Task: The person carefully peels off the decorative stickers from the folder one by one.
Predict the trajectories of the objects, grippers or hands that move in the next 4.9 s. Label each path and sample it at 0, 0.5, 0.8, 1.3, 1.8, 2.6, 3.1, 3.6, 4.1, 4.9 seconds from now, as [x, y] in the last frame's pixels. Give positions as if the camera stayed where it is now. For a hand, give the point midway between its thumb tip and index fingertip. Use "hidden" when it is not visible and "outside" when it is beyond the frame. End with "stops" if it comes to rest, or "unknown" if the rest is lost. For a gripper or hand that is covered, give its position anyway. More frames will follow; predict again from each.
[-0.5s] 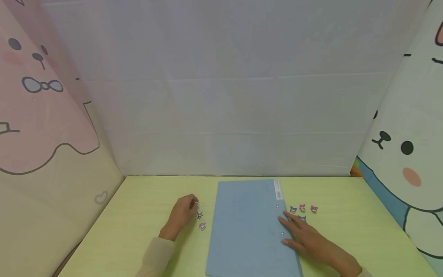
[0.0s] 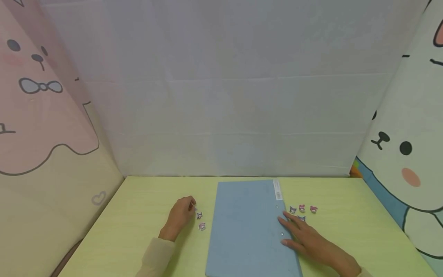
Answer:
left hand: [193, 206] [193, 206] [196, 206] [209, 210] [217, 213] [219, 209] stops
right hand: [279, 230] [279, 230] [280, 229] [280, 229] [282, 228] [283, 225] [282, 225] [284, 223] [285, 222] [286, 208]

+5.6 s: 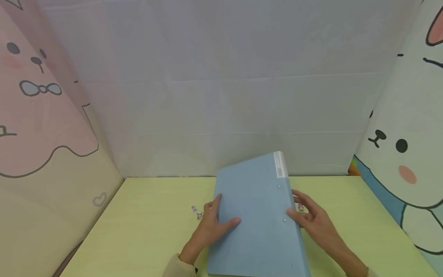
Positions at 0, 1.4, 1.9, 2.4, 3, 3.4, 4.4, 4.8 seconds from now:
light blue folder: [256, 218] [266, 214] [271, 214] [266, 212] [249, 218] [260, 224] [261, 229] [260, 234]
pink and cream bunny sticker: hidden hidden hidden hidden [260, 228] [269, 224] [270, 227] [268, 233]
left hand: [228, 205] [249, 211] [253, 213] [254, 211] [244, 212] [234, 204] [237, 215] [237, 223]

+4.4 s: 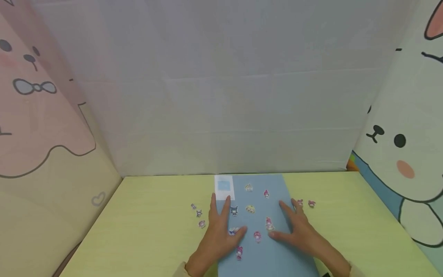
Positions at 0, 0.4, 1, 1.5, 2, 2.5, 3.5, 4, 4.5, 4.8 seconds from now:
pink and cream bunny sticker: [269, 224] [268, 230] [267, 233] [266, 235] stops
round pink bunny sticker: [258, 236] [256, 242] [256, 245] stops
left hand: [236, 212] [237, 221] [238, 226] [238, 232] [238, 233] [237, 231] [232, 232] stops
right hand: [274, 217] [274, 224] [275, 228] [275, 231] [272, 233] [268, 234] stops

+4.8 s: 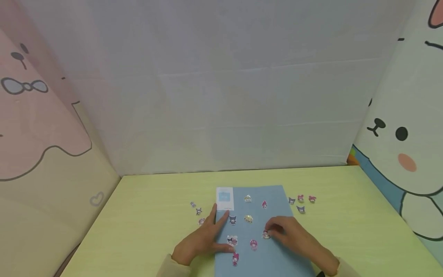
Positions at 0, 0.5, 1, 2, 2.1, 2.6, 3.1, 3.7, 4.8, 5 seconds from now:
pink and cream bunny sticker: [266, 234] [266, 234] [269, 228] [290, 224] [293, 223] [303, 223] [304, 224] [305, 224] hidden hidden
right hand: [266, 233] [267, 230] [272, 227] [294, 220] [296, 219] [305, 218] [307, 220] [307, 221] [281, 223] [273, 225]

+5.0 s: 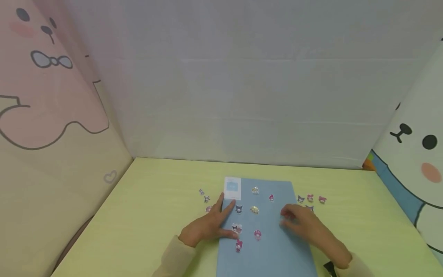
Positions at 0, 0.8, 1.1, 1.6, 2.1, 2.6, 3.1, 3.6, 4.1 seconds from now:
round pink bunny sticker: [258, 234] [258, 234] [258, 234] [258, 235] [266, 232] [276, 229] [287, 225] [300, 222] [313, 220]
right hand: [280, 220] [262, 231] [257, 236] [258, 234] [266, 231] [277, 227] [287, 224] [301, 219] [314, 215]

